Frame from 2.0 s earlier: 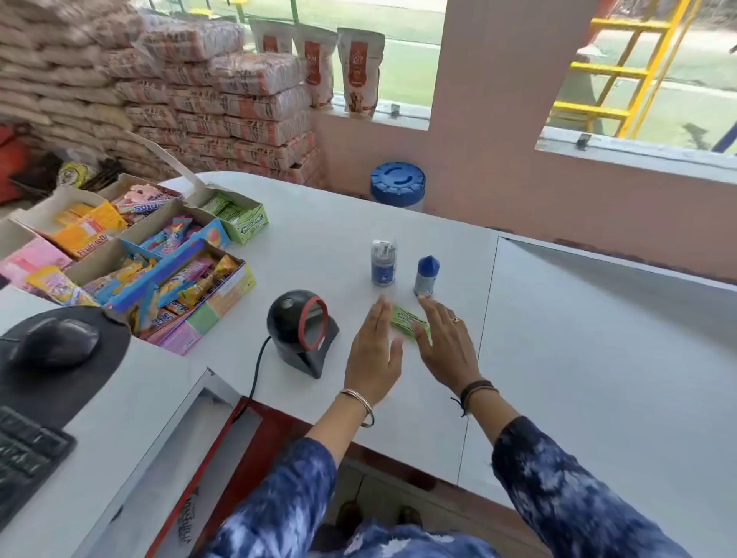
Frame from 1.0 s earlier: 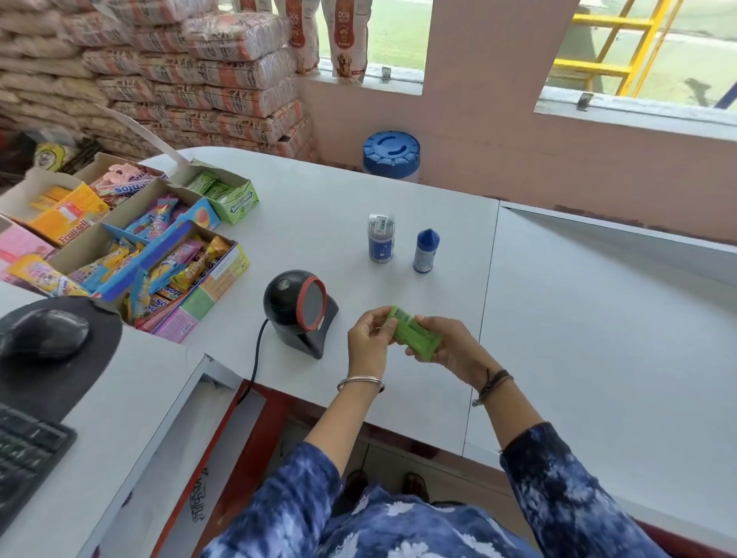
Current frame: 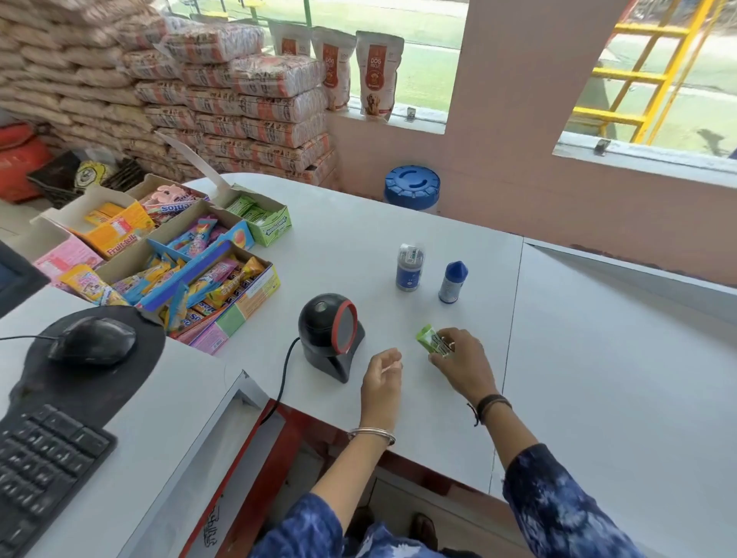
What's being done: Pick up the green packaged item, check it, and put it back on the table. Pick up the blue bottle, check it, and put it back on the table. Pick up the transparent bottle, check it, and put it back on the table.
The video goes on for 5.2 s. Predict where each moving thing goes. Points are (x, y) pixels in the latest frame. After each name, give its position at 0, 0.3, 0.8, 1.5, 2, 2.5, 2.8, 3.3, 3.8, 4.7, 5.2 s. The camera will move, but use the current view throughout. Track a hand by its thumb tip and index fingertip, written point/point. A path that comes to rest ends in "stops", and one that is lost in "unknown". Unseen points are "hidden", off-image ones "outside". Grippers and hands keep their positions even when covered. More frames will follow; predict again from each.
green snack packet: (435, 342) (453, 356) stops
blue-capped bottle: (453, 282) (453, 282) (461, 294) (402, 331) (409, 320) (470, 281) stops
transparent bottle with blue label: (409, 267) (409, 267) (409, 267) (409, 267) (409, 267) (409, 267) (410, 264) (440, 320) (423, 332) (394, 313) (424, 277)
left hand: (397, 363)/(402, 351) (421, 320)/(425, 311) (458, 316)/(431, 296) (382, 353)/(391, 348) (394, 347)/(399, 343) (411, 289)/(387, 265) (426, 274)/(406, 258) (445, 315)/(447, 313) (386, 321)/(416, 332) (372, 337)/(390, 328) (429, 298)/(417, 274)
right hand: (434, 357)/(438, 338) (449, 319)/(469, 303) (469, 285)/(459, 288) (404, 327)/(413, 319) (408, 317)/(420, 305) (468, 281)/(478, 261) (469, 278)/(491, 259) (458, 321)/(440, 319) (426, 311)/(422, 306) (382, 303)/(411, 281) (426, 277)/(430, 253)

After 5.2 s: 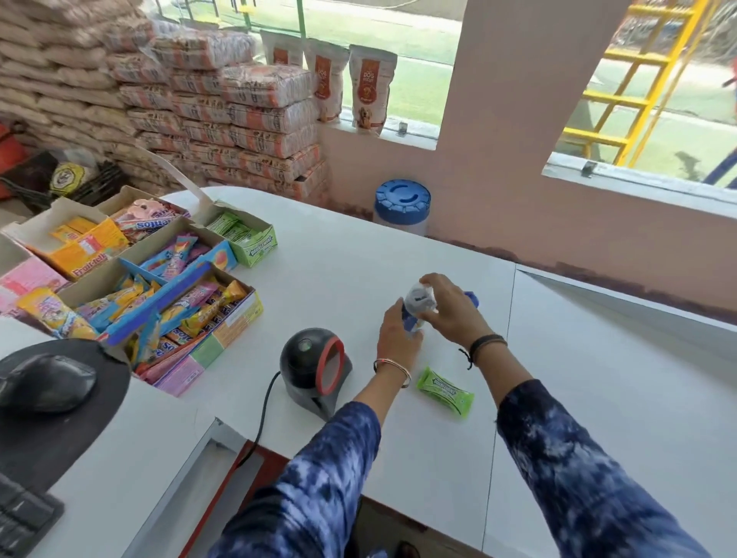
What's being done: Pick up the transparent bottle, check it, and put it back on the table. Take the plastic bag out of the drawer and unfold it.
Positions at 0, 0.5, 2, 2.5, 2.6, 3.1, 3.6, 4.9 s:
white plastic bag with red print: hidden hidden hidden outside outside outside (442, 206) (414, 229)
left hand: (421, 330)/(409, 303) (410, 336)/(400, 314) outside outside outside outside (405, 117)/(385, 125) (419, 249)/(413, 248)
right hand: (418, 310)/(423, 284) (431, 315)/(425, 284) outside outside unknown

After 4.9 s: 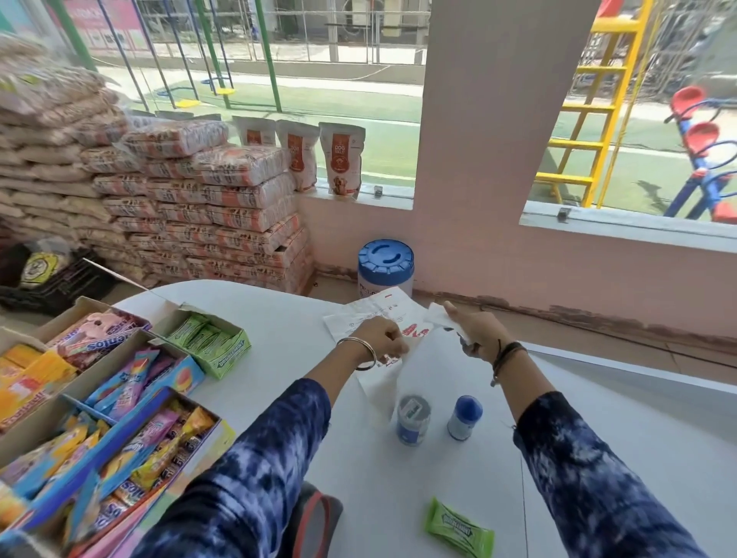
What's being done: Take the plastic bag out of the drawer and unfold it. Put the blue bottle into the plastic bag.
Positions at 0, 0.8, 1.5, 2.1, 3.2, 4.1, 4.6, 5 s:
white plastic bag with red print: (397, 328) (403, 334) (399, 328) (393, 320) (420, 309) (409, 293) (429, 312) (445, 339)
left hand: (405, 350)/(398, 351) (403, 328)/(404, 320) (399, 292)/(412, 288) (418, 296)/(392, 279) (377, 291)/(384, 286) (392, 297)/(388, 279) (376, 325)/(394, 289) (396, 332)/(421, 295)
right hand: (443, 302)/(451, 326) (448, 312)/(448, 317) (442, 291)/(439, 294) (421, 300)/(419, 288) (467, 299)/(460, 306) (455, 304)/(466, 281) (467, 302)/(478, 283) (457, 425)/(451, 394)

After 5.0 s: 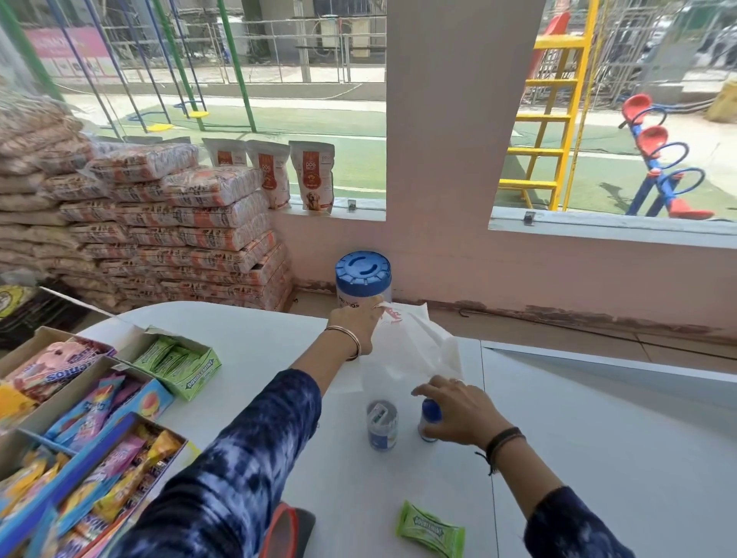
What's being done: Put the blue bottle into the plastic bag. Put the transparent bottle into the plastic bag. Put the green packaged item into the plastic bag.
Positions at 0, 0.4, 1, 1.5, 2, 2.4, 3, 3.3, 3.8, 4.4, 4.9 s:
green snack packet: (431, 530) (431, 530) (431, 530) (431, 530) (431, 530) (431, 530) (431, 530) (431, 530) (431, 530) (416, 524) (382, 380)
blue-capped bottle: (430, 419) (413, 343) (405, 347) (406, 359) stops
transparent bottle with blue label: (381, 425) (381, 425) (381, 425) (381, 425) (381, 425) (376, 414) (412, 369) (390, 380) (381, 370) (376, 382) (376, 382)
white plastic bag with red print: (409, 343) (392, 344) (394, 353) (389, 355) (374, 355) (395, 359) (382, 363) (398, 366) (398, 373) (401, 387) (399, 380)
left hand: (360, 340)/(384, 302) (367, 335)/(397, 305) (357, 339)/(388, 306) (366, 351)/(384, 325) (360, 353)/(349, 346) (362, 331)/(364, 344) (359, 366)/(365, 356) (358, 367)/(364, 375) (356, 381)/(362, 384) (358, 381)/(363, 383) (349, 385)/(353, 389)
right hand: (423, 426)/(418, 396) (408, 347)/(415, 331) (407, 352)/(404, 355) (415, 326)/(419, 314) (386, 363)/(385, 356) (391, 413)/(374, 382) (399, 378)/(427, 349) (383, 379)/(402, 350) (383, 379)/(394, 353) (413, 541)/(417, 505) (393, 391)/(388, 359)

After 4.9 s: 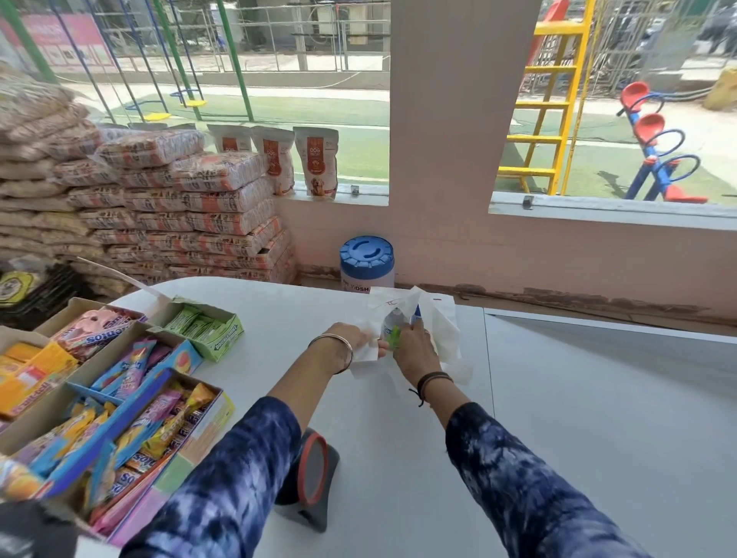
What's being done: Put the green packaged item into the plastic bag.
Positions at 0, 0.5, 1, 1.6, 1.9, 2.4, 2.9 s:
green snack packet: (395, 338) (408, 356) hidden hidden hidden hidden hidden
white plastic bag with red print: (412, 334) (405, 337) (409, 309) (425, 259) (419, 281) (421, 388) (419, 396)
left hand: (368, 338)/(372, 340) (375, 350)/(369, 354) (374, 266)/(365, 269) (383, 151)/(371, 162) (380, 241)/(369, 244) (392, 470)/(385, 451) (429, 469)/(414, 420)
right hand: (406, 347)/(400, 320) (441, 350)/(466, 323) (457, 258)/(449, 258) (492, 139)/(492, 146) (482, 234)/(492, 249) (490, 496)/(498, 482) (435, 432)/(441, 391)

